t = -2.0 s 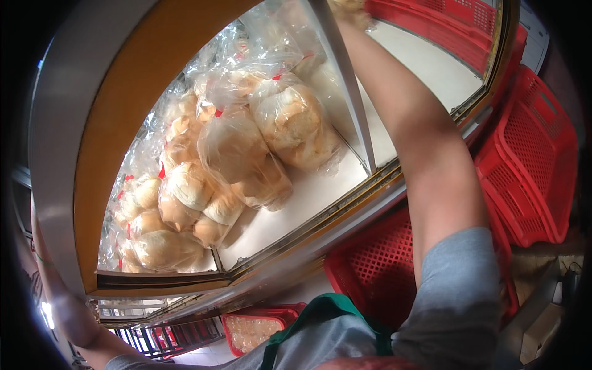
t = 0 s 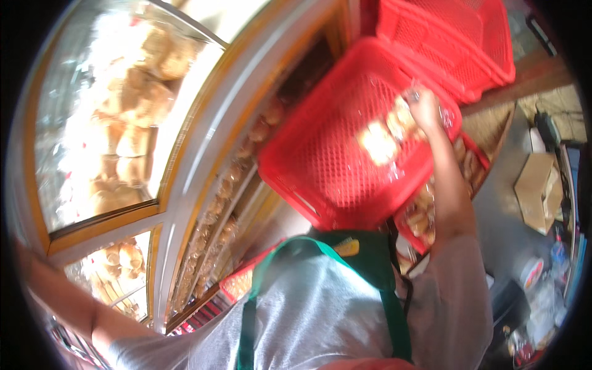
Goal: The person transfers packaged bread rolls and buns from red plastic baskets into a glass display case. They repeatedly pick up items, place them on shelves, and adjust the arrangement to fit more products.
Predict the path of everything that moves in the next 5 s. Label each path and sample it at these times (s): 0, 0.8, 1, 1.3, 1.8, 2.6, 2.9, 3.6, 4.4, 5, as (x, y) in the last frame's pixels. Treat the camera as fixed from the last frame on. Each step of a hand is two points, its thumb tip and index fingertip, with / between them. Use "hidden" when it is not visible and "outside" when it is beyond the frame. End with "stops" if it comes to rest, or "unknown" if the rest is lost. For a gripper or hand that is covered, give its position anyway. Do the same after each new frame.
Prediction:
bag of pale bread rolls: (401, 118) outside outside outside stops
bag of bread rolls with red tie: (421, 129) (424, 129) (422, 126) (423, 126) (403, 17) outside outside hidden hidden hidden
clear bag of four bread rolls: (378, 143) (378, 143) (378, 143) (378, 143) (378, 143) (376, 144) (375, 141) outside outside hidden
right hand: (410, 96)/(406, 95) (421, 117)/(427, 99) (422, 132)/(426, 116) (438, 121)/(442, 123) (438, 43)/(434, 14) (384, 166)/(395, 162) (375, 167)/(383, 162) outside (167, 3)/(169, 2) (443, 97)/(454, 86)

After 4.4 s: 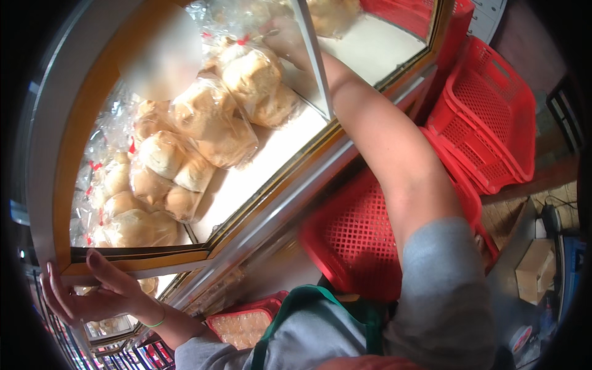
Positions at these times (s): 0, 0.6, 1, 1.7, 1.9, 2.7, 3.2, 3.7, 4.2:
clear bag of four bread rolls: (266, 23) hidden hidden hidden hidden hidden (283, 15) stops
large red plastic basket: (379, 227) (386, 216) (383, 213) (476, 239) (496, 250) hidden hidden (505, 18) outside
left hand: (73, 245)/(49, 256) (300, 277)/(289, 269) (326, 274)/(330, 263) (339, 274)/(349, 243) (343, 262)/(356, 219) unknown
right hand: (255, 34)/(254, 33) (466, 187)/(477, 177) (474, 196)/(480, 189) unknown

